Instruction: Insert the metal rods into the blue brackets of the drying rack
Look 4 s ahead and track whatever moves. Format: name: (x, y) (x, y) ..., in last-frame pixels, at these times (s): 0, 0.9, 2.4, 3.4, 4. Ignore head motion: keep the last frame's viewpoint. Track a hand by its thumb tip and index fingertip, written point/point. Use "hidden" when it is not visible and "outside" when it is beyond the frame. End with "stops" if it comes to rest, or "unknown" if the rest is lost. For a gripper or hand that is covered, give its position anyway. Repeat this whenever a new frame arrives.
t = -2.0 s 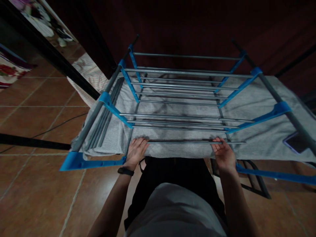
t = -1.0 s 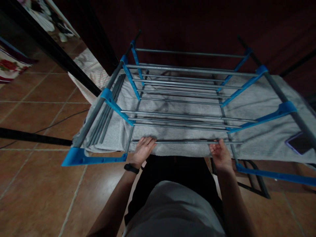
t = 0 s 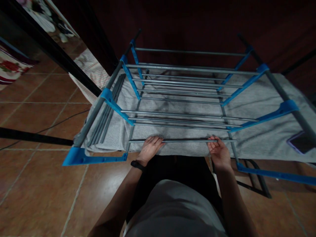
left hand: (164, 145)/(163, 141) (164, 144)/(164, 141) (147, 144)/(150, 138) (146, 144)/(151, 137) (143, 141)/(144, 137)
right hand: (217, 139)/(217, 139) (227, 140)/(227, 142) (226, 143)/(228, 142) (226, 141)/(227, 143) (227, 141)/(226, 142)

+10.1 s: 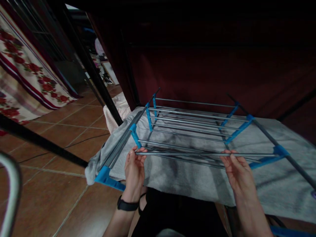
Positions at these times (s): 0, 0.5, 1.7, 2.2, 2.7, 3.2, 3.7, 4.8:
gray metal rod: (197, 154) (198, 147) (198, 143) (197, 143) (197, 143) (197, 143) (198, 142) (198, 139)
left hand: (133, 149)/(137, 148) (135, 138)/(139, 137) (140, 130)/(140, 127) (140, 130)/(141, 128) (139, 129)/(142, 128) (142, 142)/(139, 136) (131, 138)/(133, 138) (167, 141)/(167, 129)
right hand: (230, 155)/(233, 154) (230, 152)/(234, 154) (230, 150)/(234, 152) (230, 150)/(234, 151) (230, 152)/(229, 152) (197, 150)/(193, 142) (172, 142)/(168, 138) (220, 158)/(214, 146)

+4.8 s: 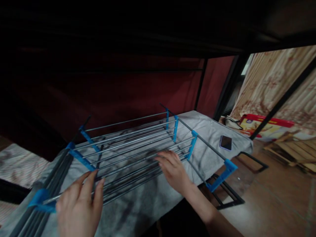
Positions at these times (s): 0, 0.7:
left hand: (108, 183)/(104, 169) (132, 167)/(135, 160)
right hand: (162, 166)/(154, 160) (199, 134)/(194, 138)

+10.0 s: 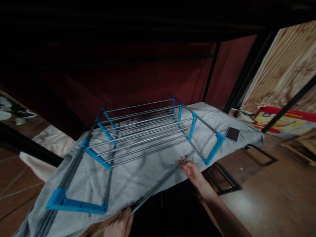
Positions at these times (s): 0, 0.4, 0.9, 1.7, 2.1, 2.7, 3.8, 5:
gray metal rod: (162, 182) (161, 175) (163, 169) (166, 170) (164, 171) (158, 170) stops
left hand: (129, 213)/(133, 207) (135, 192)/(137, 191) (151, 177)/(151, 176) (146, 182)/(146, 182) (144, 183)/(144, 179) (141, 182)/(143, 177) (138, 180)/(140, 178) (123, 186)/(127, 180)
right hand: (184, 164)/(184, 160) (191, 155)/(192, 155) (187, 158)/(186, 157) (193, 157)/(192, 155) (191, 157)/(192, 156) (193, 154)/(192, 153) (193, 152)/(193, 155) (194, 153)/(194, 155)

